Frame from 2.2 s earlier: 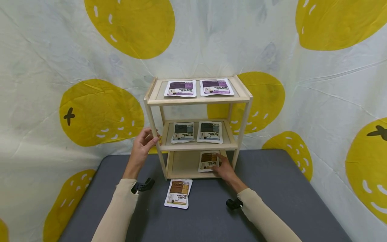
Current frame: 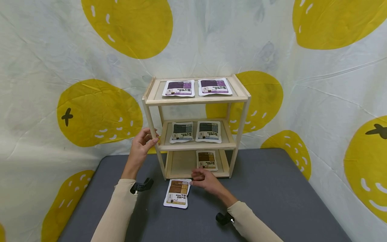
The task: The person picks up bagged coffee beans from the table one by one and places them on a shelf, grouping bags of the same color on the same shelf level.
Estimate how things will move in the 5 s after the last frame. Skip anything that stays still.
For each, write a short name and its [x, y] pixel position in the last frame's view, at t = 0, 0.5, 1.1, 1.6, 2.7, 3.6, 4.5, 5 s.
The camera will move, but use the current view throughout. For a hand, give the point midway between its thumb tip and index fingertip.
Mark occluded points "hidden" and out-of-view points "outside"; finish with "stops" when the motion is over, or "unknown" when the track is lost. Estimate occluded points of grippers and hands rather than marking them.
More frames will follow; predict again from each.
brown and white coffee bag: [177, 193] [177, 193] [176, 194] [176, 194] [181, 193] [182, 197] [183, 186] [183, 181]
right hand: [195, 177] [193, 179] [187, 186] [184, 188] [189, 190] [188, 192] [191, 184] [192, 182]

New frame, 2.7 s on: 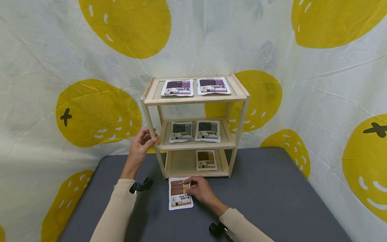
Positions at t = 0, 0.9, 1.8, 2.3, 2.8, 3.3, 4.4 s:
brown and white coffee bag: [180, 193] [181, 196] [182, 186] [183, 180] [183, 175] [184, 168] [183, 162]
right hand: [189, 189] [187, 192] [191, 184] [191, 182] [193, 174] [194, 168] [192, 160]

